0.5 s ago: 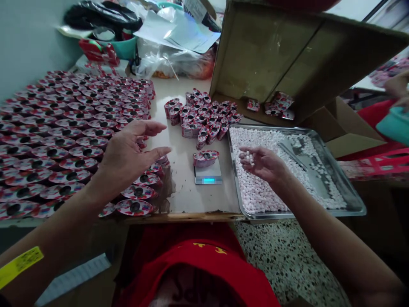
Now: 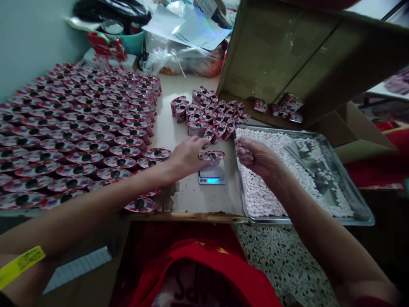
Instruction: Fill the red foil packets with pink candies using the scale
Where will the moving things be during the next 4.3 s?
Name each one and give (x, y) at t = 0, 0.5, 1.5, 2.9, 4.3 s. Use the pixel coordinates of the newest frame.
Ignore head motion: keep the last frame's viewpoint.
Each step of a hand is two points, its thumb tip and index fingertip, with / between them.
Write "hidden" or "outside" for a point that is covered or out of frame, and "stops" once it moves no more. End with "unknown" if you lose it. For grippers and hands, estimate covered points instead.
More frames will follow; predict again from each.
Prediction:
red foil packet: (211, 158) (172, 137) hidden (161, 146) (161, 146)
red foil packet: (210, 134) (210, 134) (213, 159) (215, 159) (173, 135)
left hand: (211, 162)/(211, 147) (175, 138)/(179, 134) (185, 155)/(185, 140) (212, 168)/(211, 150) (174, 138)/(176, 132)
right hand: (237, 140)/(239, 145) (233, 142)/(229, 142) (221, 160)/(224, 155) (271, 164)/(273, 167) (227, 133)/(221, 131)

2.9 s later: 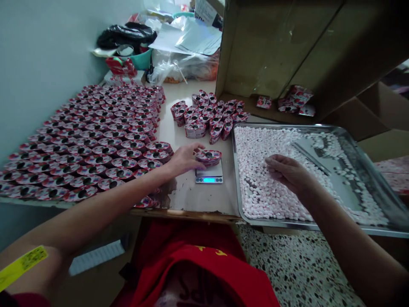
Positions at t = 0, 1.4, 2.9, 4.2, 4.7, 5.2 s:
red foil packet: (208, 158) (170, 136) (160, 136) stops
red foil packet: (216, 131) (215, 133) (208, 158) (170, 126) (170, 133) (165, 130)
red foil packet: (196, 129) (196, 129) (196, 129) (191, 129) (204, 151) (211, 163)
left hand: (205, 167)/(205, 150) (171, 140)/(174, 134) (203, 167)/(202, 145) (178, 131)/(176, 128) (168, 137)/(172, 129) (197, 158)/(198, 148)
right hand: (265, 161)/(271, 165) (223, 132)/(219, 131) (242, 153)/(243, 155) (199, 131)/(197, 134) (215, 149)/(212, 152) (271, 152)/(276, 156)

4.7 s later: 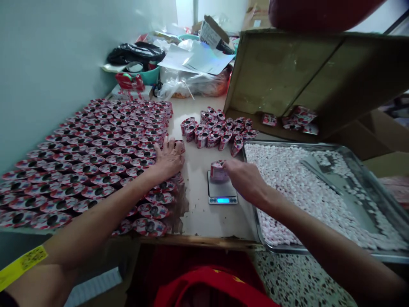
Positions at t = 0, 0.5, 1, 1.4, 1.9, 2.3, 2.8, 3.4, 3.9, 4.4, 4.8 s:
red foil packet: (219, 171) (229, 185) (229, 185) (228, 183) (241, 176) (286, 169) (280, 168) (226, 178) stops
left hand: (180, 155)/(183, 146) (214, 179)/(215, 169) (216, 187)/(211, 168) (216, 192)/(215, 176) (236, 178)/(240, 173) (282, 179)/(289, 181) (274, 179)/(282, 179) (230, 183)/(223, 172) (210, 184)/(210, 169) (214, 180)/(216, 162) (217, 182)/(220, 164)
right hand: (231, 169)/(226, 171) (288, 173)/(294, 178) (252, 179)/(251, 178) (237, 173)/(237, 171) (276, 173)/(274, 167) (280, 172)/(284, 170) (273, 172)/(278, 167) (279, 174)/(281, 173) (292, 178)/(290, 173) (238, 168)/(235, 164) (237, 168)/(236, 168)

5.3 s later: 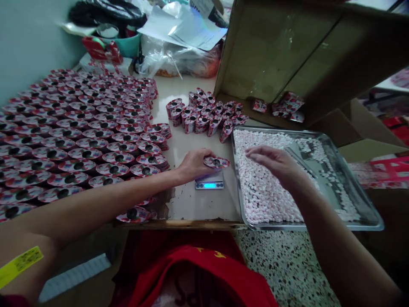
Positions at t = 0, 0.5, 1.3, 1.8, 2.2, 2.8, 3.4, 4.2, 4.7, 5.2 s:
red foil packet: (216, 163) (257, 156) (208, 163) stops
left hand: (216, 167)/(216, 159) (255, 162)/(257, 164) (211, 174)/(209, 158) (206, 161)/(206, 153) (192, 159)/(191, 148) (188, 163)/(188, 152) (194, 165)/(192, 154) (191, 168)/(192, 156) (189, 172)/(192, 156) (194, 170)/(196, 154)
right hand: (248, 157)/(249, 157) (255, 161)/(257, 157) (257, 164)/(253, 162) (245, 162)/(242, 160) (218, 156)/(218, 156) (208, 164)/(204, 161) (237, 160)/(234, 148) (213, 159)/(210, 156) (206, 163)/(208, 159) unknown

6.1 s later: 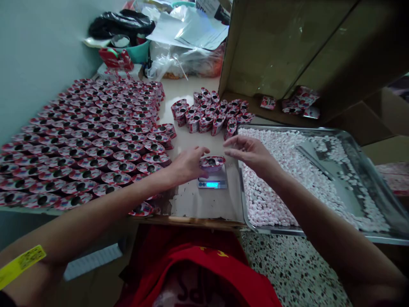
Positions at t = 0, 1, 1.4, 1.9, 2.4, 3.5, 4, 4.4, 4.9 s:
red foil packet: (212, 163) (161, 104) (154, 103) (170, 121) hidden hidden hidden hidden hidden
red foil packet: (181, 116) (181, 116) (177, 114) (203, 132) (207, 160) (210, 162) (211, 162) (209, 162) (206, 162)
left hand: (207, 171)/(208, 153) (164, 107)/(166, 100) (157, 103)/(158, 98) (171, 122)/(176, 119) (175, 136)/(177, 122) (207, 174)/(206, 153) (206, 177)/(206, 154) (203, 169)/(202, 156) (197, 169)/(199, 152)
right hand: (223, 151)/(224, 149) (212, 121)/(210, 121) (179, 115)/(181, 115) (207, 130)/(213, 135) (215, 163)/(219, 161) (284, 164)/(289, 173) (264, 158)/(267, 165) (223, 146)/(223, 148) (209, 150)/(210, 152)

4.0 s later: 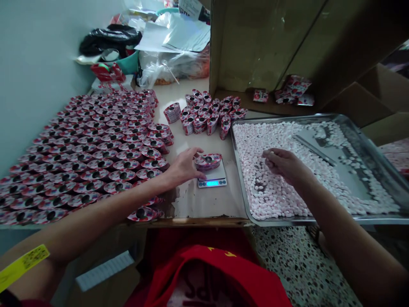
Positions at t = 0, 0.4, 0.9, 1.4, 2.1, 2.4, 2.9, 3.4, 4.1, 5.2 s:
red foil packet: (208, 162) (205, 162) (203, 163) (203, 163) (183, 120) (151, 85) (154, 94) (160, 118) hidden (154, 121)
red foil packet: (173, 113) (173, 113) (173, 113) (173, 113) (173, 113) (173, 113) (166, 110) (205, 158) (206, 162) (209, 162)
left hand: (205, 178)/(203, 154) (201, 170)/(199, 158) (195, 170)/(195, 154) (194, 169)/(195, 153) (185, 119)/(184, 117) (153, 86)/(149, 81) (156, 96)/(155, 92) (162, 123)/(169, 120) (179, 136)/(183, 129) (205, 169)/(204, 160)
right hand: (259, 152)/(264, 159) (216, 145)/(216, 147) (203, 151)/(205, 153) (210, 158)/(204, 157) (219, 123)/(226, 134) (178, 105)/(178, 107) (172, 104)/(170, 109) (217, 161)/(214, 166) (267, 155)/(275, 150) (224, 137)/(229, 143)

